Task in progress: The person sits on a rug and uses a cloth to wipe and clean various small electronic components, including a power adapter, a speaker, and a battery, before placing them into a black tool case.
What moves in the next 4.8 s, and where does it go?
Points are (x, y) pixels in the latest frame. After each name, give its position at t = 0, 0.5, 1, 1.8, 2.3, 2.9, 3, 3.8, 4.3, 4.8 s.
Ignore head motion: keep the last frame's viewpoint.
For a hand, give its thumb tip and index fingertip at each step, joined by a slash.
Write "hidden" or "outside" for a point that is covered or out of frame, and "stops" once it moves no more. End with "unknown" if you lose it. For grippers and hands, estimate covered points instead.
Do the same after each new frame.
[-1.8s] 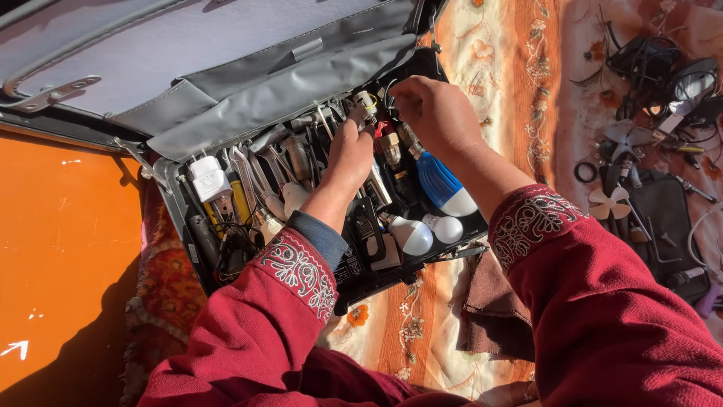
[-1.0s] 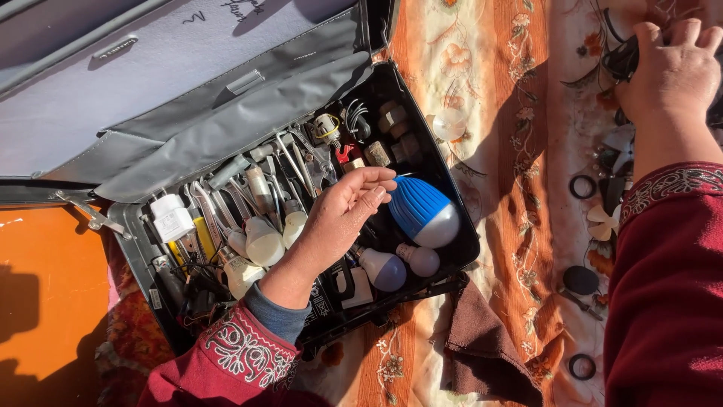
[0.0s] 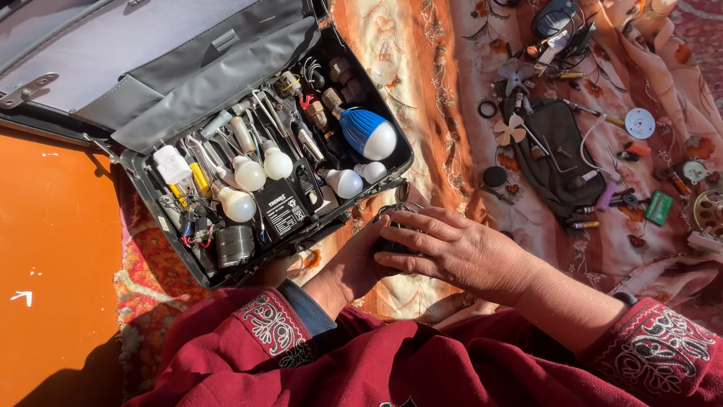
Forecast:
black power adapter with coiled cord: (395, 232) (398, 272) (383, 274) (367, 245) (385, 248) (377, 241) (375, 243) (402, 277) (381, 279) (360, 256)
brown cleaning cloth: (435, 245) (437, 251) (476, 271) (438, 277) (435, 279) stops
left hand: (392, 213)/(409, 210) (385, 231)/(388, 220) (372, 231)/(375, 200) (371, 227)/(374, 188) (377, 215)/(389, 194) (397, 225)/(386, 196) (399, 229)/(385, 197) (395, 252)/(393, 203) (379, 239)/(382, 207) (363, 222)/(360, 194)
right hand: (412, 261)/(378, 256) (448, 240)/(440, 226) (510, 249)/(496, 243) (465, 255)/(465, 251) (378, 270)/(406, 200) (404, 243)/(409, 188) (395, 246)/(399, 193) (439, 232)/(420, 205) (413, 246)/(395, 205) (383, 294)/(387, 227)

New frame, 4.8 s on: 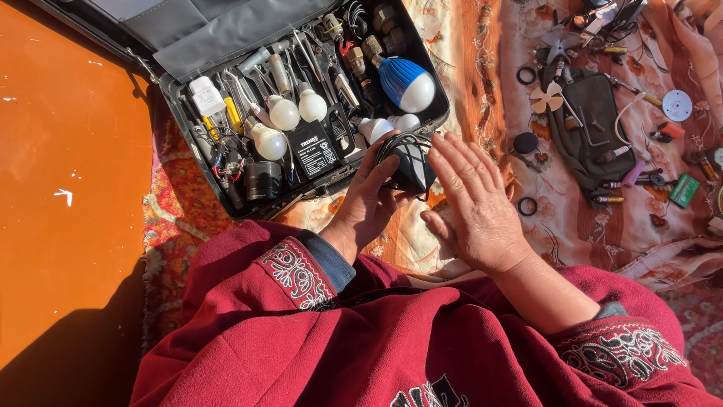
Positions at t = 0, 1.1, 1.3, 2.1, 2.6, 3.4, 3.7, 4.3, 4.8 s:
black power adapter with coiled cord: (408, 164) (398, 152) (405, 157) (414, 163) (416, 163) (435, 164) (426, 173) (389, 157) (269, 128)
left hand: (399, 155)/(396, 130) (376, 141)/(380, 119) (387, 148)/(394, 124) (397, 155)/(402, 129) (399, 157)/(405, 131) (416, 172)/(412, 148) (432, 183)/(422, 149) (408, 158)/(387, 139) (281, 137)/(249, 109)
right hand: (417, 216)/(430, 149) (428, 208)/(420, 177) (418, 215)/(423, 174) (422, 211)/(425, 175) (423, 212)/(427, 178) (453, 175)/(467, 127) (437, 189)/(445, 146) (430, 176)/(434, 141) (277, 136)/(283, 120)

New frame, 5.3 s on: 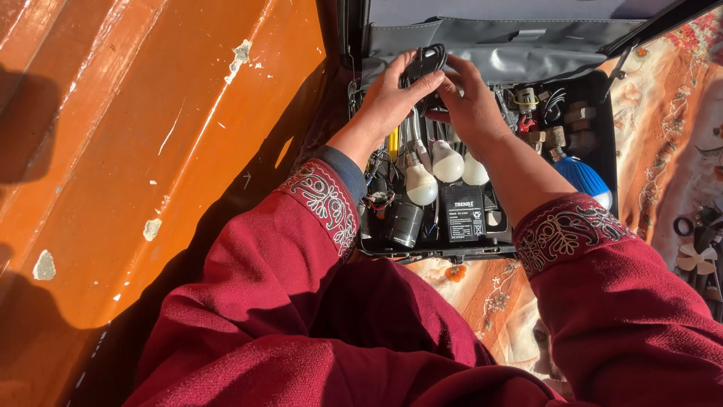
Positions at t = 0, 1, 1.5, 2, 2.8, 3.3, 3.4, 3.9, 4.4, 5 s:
black power adapter with coiled cord: (425, 71) (423, 110) (426, 110) (427, 109) (425, 112) (426, 112) (427, 111) (429, 119) stops
brown cleaning cloth: (586, 358) (586, 358) (586, 358) (586, 358) (586, 358) (586, 358) (586, 358) (586, 358) (597, 350) (565, 339)
left hand: (439, 73)/(420, 50) (413, 99)/(411, 86) (410, 120)/(409, 103) (409, 112)/(406, 94) (398, 118)/(389, 80) (394, 130)/(411, 88) (401, 125)/(415, 88) (466, 202)/(477, 177) (593, 363)/(596, 343) (623, 294)/(627, 286)
right hand: (438, 76)/(440, 57) (435, 126)/(433, 112) (431, 125)/(439, 105) (420, 120)/(441, 119) (424, 118)/(444, 113) (419, 120)/(441, 109) (422, 118)/(441, 108) (542, 234)/(539, 222) (615, 389)/(610, 367) (642, 302)/(644, 277)

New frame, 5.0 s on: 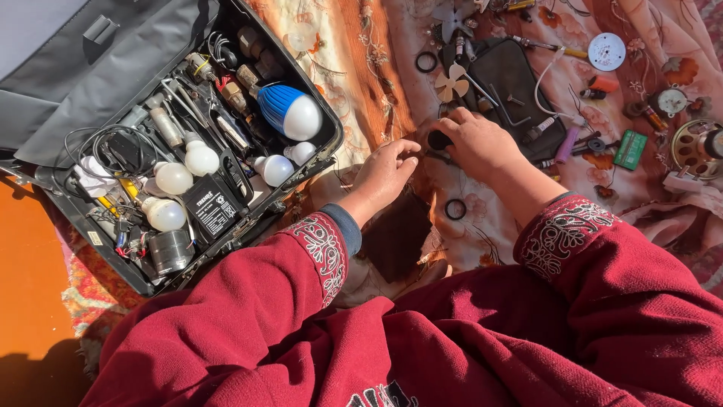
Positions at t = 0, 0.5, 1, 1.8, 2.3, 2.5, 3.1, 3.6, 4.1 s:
brown cleaning cloth: (396, 235) (396, 235) (384, 191) (390, 225) (370, 242) (390, 217) (394, 230) (392, 220) (393, 241)
round black ribbed cap: (438, 139) (361, 184) (348, 222) (334, 241) (332, 230) (324, 226) (361, 239) (361, 238) (339, 227)
left hand: (415, 162)/(420, 150) (363, 163)/(372, 163) (345, 205)/(354, 196) (311, 219)/(353, 220) (309, 204)/(352, 196) (315, 217)/(325, 190) (371, 259)/(352, 206) (363, 258)/(353, 218) (349, 240)/(336, 210)
right hand: (449, 151)/(438, 128) (391, 198)/(401, 163) (405, 203)/(410, 185) (398, 236)/(401, 203) (367, 266)/(368, 238) (393, 233)/(397, 203) (388, 218)/(378, 208) (383, 216)/(382, 209) (364, 243)/(370, 239)

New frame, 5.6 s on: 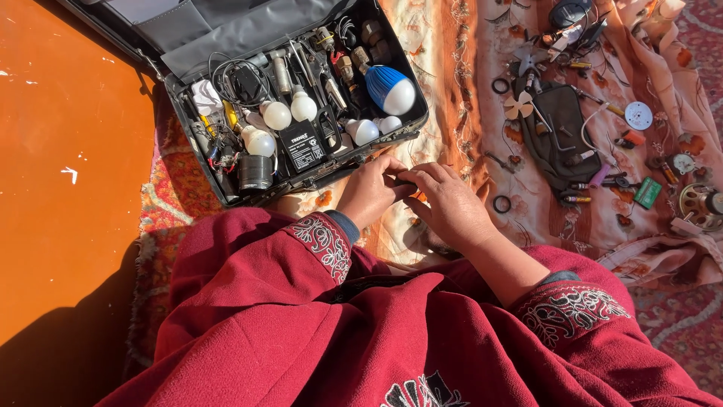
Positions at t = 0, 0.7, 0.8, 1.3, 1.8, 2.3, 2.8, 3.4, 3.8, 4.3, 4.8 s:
brown cleaning cloth: hidden hidden hidden hidden (446, 234) (446, 234) (446, 234) (432, 232) (456, 168) (446, 160) (425, 175)
round black ribbed cap: (398, 179) (324, 80) (320, 80) (310, 81) (302, 81) stops
small silver cylindrical component: (584, 156) (584, 156) (584, 156) (584, 156) (584, 156) hidden hidden (406, 163) (405, 168) hidden hidden
left hand: (416, 190)/(405, 175) (318, 83)/(313, 69) (317, 84)/(313, 74) (310, 83)/(307, 76) (443, 167)/(446, 165) (464, 210)/(465, 208) (480, 169)/(479, 169) (400, 142)/(407, 146) (397, 153)/(400, 147) (435, 170)/(442, 170) (420, 161)/(430, 164)
right hand: (404, 201)/(401, 176) (331, 76)/(331, 68) (325, 75)/(326, 70) (319, 82)/(320, 76) (597, 152)/(593, 148) (563, 172)/(568, 158) (510, 160)/(521, 149) (443, 251)/(441, 206) (462, 185)/(473, 177) (449, 175)/(458, 133) (427, 184)/(425, 151)

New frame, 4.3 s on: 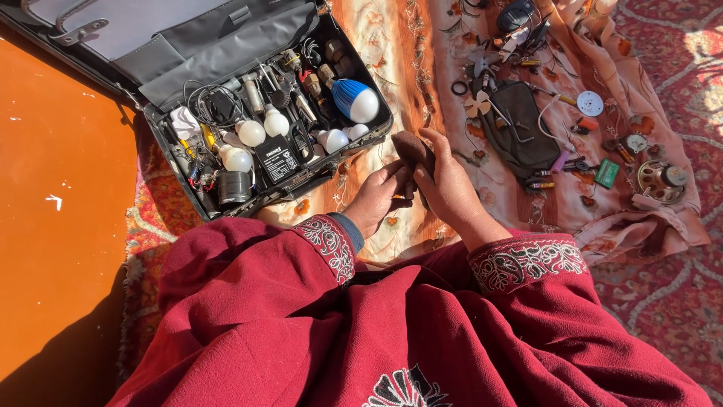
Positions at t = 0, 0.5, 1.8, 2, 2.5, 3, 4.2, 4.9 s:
brown cleaning cloth: (413, 156) (393, 170) (407, 175) (429, 175) (407, 176) (408, 185) (414, 163) (417, 171)
small silver cylindrical component: hidden hidden hidden (379, 150) (397, 149) (395, 150) (401, 159) (403, 159)
left hand: (408, 168)/(415, 168) (392, 161)/(403, 162) (385, 145)/(391, 137) (363, 132)/(367, 122) (396, 144)/(394, 134) (390, 145)/(394, 139) (403, 160)/(408, 161) (398, 162)/(402, 148)
right hand: (418, 170)/(423, 131) (397, 179)/(391, 149) (405, 165)/(398, 149) (426, 170)/(424, 151) (406, 159)/(417, 144) (398, 161)/(409, 159) (418, 152)/(423, 134) (411, 165)/(414, 146)

